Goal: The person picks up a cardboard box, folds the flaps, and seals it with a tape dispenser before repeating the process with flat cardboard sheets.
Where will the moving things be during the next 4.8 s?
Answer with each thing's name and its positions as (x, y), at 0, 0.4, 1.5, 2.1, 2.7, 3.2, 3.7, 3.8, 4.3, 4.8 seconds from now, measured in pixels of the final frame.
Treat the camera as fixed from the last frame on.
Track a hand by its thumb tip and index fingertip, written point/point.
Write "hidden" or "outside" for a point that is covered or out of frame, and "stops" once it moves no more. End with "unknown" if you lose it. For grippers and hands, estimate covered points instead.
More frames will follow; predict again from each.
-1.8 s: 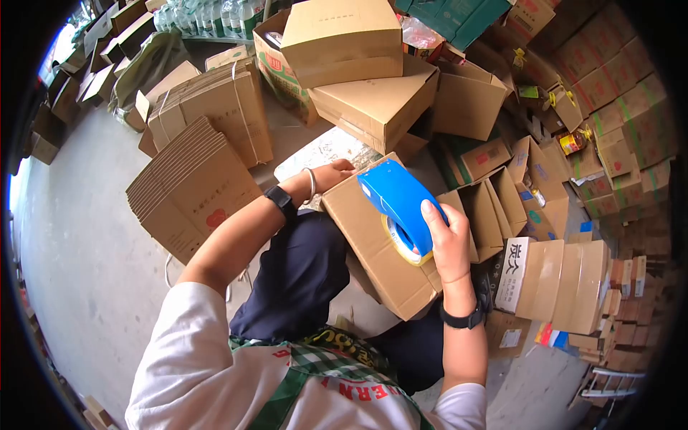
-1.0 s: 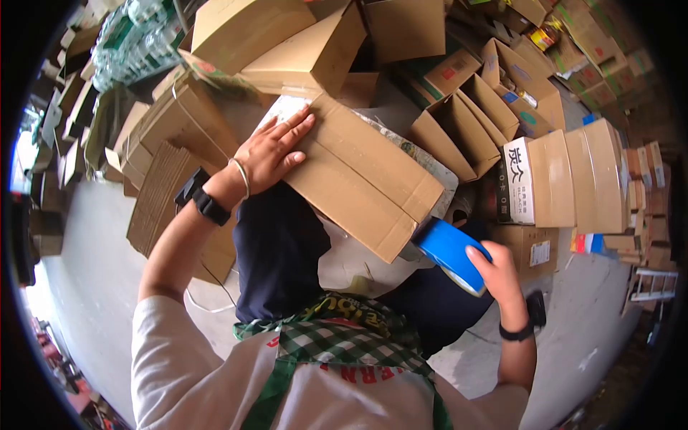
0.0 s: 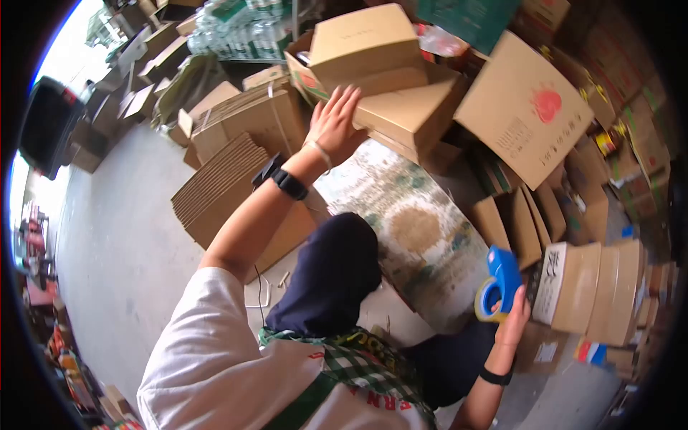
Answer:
blue tape dispenser: (499, 284) (475, 279) hidden hidden (497, 265) (497, 265) (481, 284) (482, 285) (469, 252) (463, 246)
cardboard box with red logo: (242, 213) (252, 218) (381, 278) (447, 269) (451, 263) (439, 263) (424, 230) (423, 231) (413, 234) (420, 247)
left hand: (366, 131)/(356, 90) (253, 208)/(240, 190) (415, 324)/(413, 314) (372, 266)/(383, 248) (398, 309)/(398, 262) (429, 249)/(442, 201) (402, 195)/(415, 158) (401, 196)/(414, 159) (394, 196)/(414, 159) (436, 197)/(423, 201)
right hand: (526, 284)/(511, 287) (458, 293)/(470, 291) (459, 212)/(447, 186) (489, 255)/(483, 234) (435, 258)/(438, 245) (459, 300)/(474, 278) (447, 284)/(454, 284) (452, 286)/(463, 287) (497, 271)/(485, 265) (488, 263)/(477, 256)

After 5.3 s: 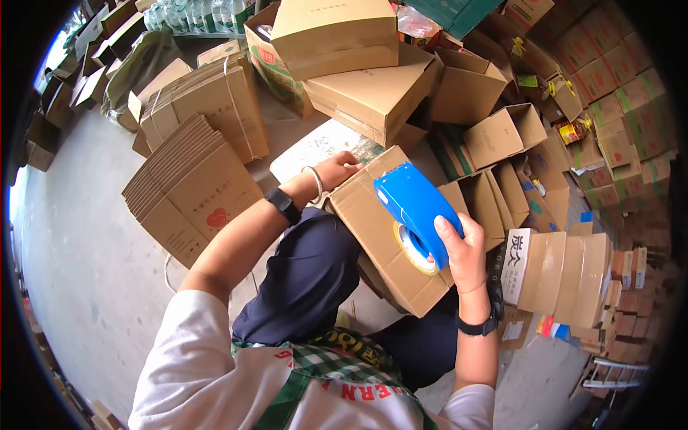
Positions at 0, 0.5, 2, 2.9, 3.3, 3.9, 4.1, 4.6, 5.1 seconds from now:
blue tape dispenser: (417, 215) (446, 253) (505, 262) (439, 266) (416, 324) hidden hidden hidden hidden
cardboard box with red logo: (392, 236) (395, 230) (485, 79) stops
cardboard box with red logo: (204, 202) (204, 202) (204, 202) (203, 210) (346, 242) (410, 274) (383, 250) (396, 240) (403, 253)
left hand: (362, 170)/(357, 165) (374, 216)/(389, 171) (379, 75)/(362, 39) (199, 181)/(192, 178) (368, 316)/(370, 309) (362, 290)/(361, 277) (344, 242)/(344, 199) (390, 274)/(373, 233) (407, 234)/(424, 176)
right hand: (439, 216)/(435, 230) (460, 252)/(459, 261) (517, 271)/(503, 277) (425, 277)/(442, 276) (468, 225)/(460, 207) (464, 254)/(459, 233) (456, 252)/(457, 221) (416, 249)/(414, 243) (431, 290)/(444, 265)

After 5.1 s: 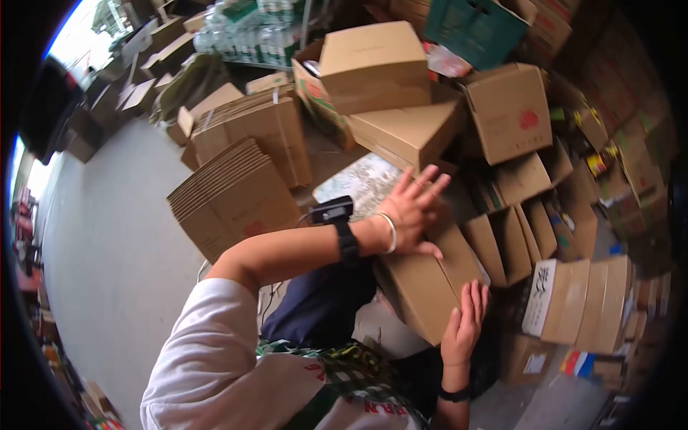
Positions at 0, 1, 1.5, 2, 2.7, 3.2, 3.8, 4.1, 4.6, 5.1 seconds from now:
blue tape dispenser: hidden (519, 282) (483, 286) (472, 262) (451, 241) (488, 360) (459, 347) (507, 306) (475, 294) (469, 287)
cardboard box with red logo: (430, 274) (423, 254) (420, 261) (426, 271) (437, 276) (433, 264) (423, 257) (496, 184) stops
cardboard box with red logo: (242, 212) (242, 212) (242, 212) (242, 212) (242, 212) (242, 212) (242, 212) (245, 216) (249, 224) (256, 209)
left hand: (435, 254)/(452, 202) (409, 211)/(433, 189) (430, 216)/(435, 190) (435, 192)/(422, 196) (420, 246)/(436, 198) (419, 252)/(438, 209) (425, 215)/(410, 183) (508, 143)/(520, 107) (251, 202)/(237, 181) (244, 179)/(236, 178)
right hand: (454, 308)/(467, 286) (511, 293)/(510, 296) (503, 302)/(490, 290) (489, 274)/(482, 277) (468, 243)/(468, 257) (497, 366)/(500, 372) (457, 332)/(461, 333) (522, 314)/(510, 312) (466, 300)/(476, 298) (455, 299)/(470, 295)

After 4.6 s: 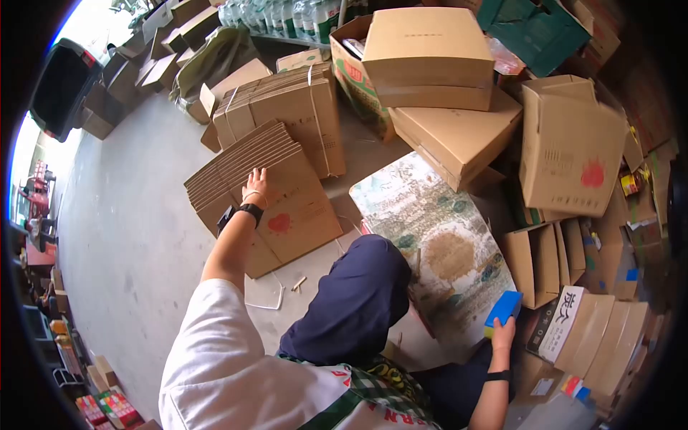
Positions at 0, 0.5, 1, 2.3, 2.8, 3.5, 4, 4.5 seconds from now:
blue tape dispenser: (503, 313) (499, 307) (513, 316) (513, 316) (513, 316) (557, 313) (523, 318) (519, 297)
cardboard box with red logo: (274, 215) (280, 213) (471, 349) (501, 321) (480, 286) (472, 282) (464, 287) (462, 287)
left hand: (277, 193)/(262, 169) (271, 177)/(263, 176) (442, 402)/(461, 401) (477, 325)/(504, 284) (480, 232)/(499, 224) (478, 245)/(493, 227) (504, 254)/(509, 224) (473, 188)/(456, 194)
right hand: (494, 318)/(503, 317) (484, 317)/(498, 315) (463, 329)/(500, 281) (510, 346)/(552, 323) (510, 334)/(522, 320) (552, 321)/(546, 326) (539, 336)/(530, 320) (534, 307)/(523, 305)

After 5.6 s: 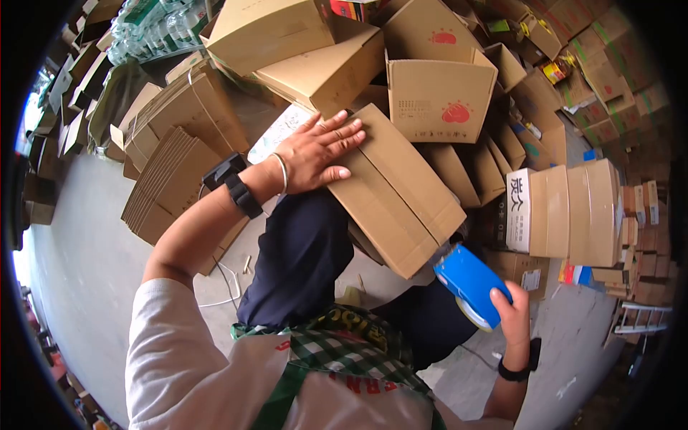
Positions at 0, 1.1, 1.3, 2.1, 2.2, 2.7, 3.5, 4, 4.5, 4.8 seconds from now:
blue tape dispenser: (472, 285) (498, 186) (453, 137) (431, 223) (425, 230) hidden hidden hidden hidden (449, 222)
cardboard box with red logo: (389, 191) outside stops
cardboard box with red logo: (188, 204) (188, 204) (188, 204) (178, 196) (147, 165) (365, 247) (376, 223) (383, 233) (362, 182) (369, 178)
left hand: (348, 176)/(361, 133) outside (210, 65)/(203, 54) (172, 169)/(166, 167) (159, 152)/(152, 146) (382, 304)/(417, 299) (332, 245)/(327, 198) (371, 230)/(397, 153) (345, 146)/(359, 119) (344, 142)/(363, 120)
right hand: (491, 287)/(491, 294) (499, 182)/(537, 155) (460, 136)/(482, 104) (424, 225)/(435, 207) (429, 204)/(439, 190) (375, 188)/(388, 146) (430, 259)/(431, 243) (446, 255)/(472, 225) (430, 213)/(435, 189) (425, 233)/(427, 228)

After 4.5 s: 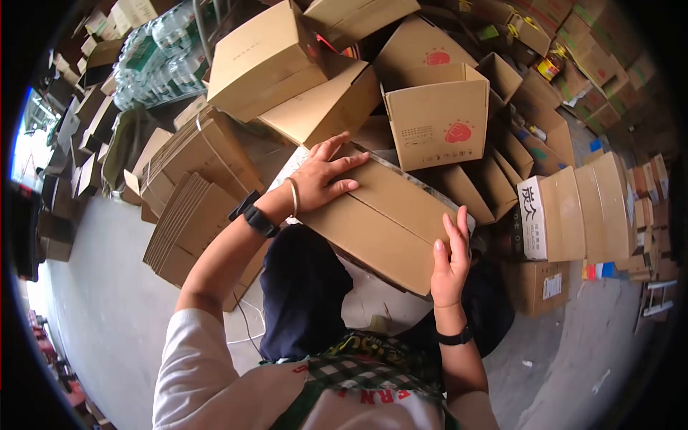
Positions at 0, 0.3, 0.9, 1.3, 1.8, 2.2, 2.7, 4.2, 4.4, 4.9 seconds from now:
blue tape dispenser: hidden (465, 242) (421, 221) (432, 223) (419, 214) (391, 203) (391, 203) (521, 184) (462, 218) (455, 238)
cardboard box with red logo: (374, 220) (381, 216) (373, 220) (374, 228) (374, 228) (378, 229) (386, 228) (465, 5) stops
left hand: (354, 186)/(366, 158) (353, 182)/(369, 159) (356, 192)/(366, 162) (397, 179)/(399, 209) (363, 174)/(362, 181) (324, 172)/(325, 184) (352, 215)/(355, 163) (336, 43)/(320, 17) (246, 183)/(223, 160) (209, 229)/(188, 215)
right hand: (442, 241)/(445, 217) (442, 255)/(445, 250) (470, 222)/(456, 218) (469, 232)/(452, 218) (446, 226)/(437, 219) (411, 202)/(416, 212) (413, 198)/(418, 212) (547, 192)/(534, 208) (467, 214)/(470, 223) (447, 258)/(457, 250)

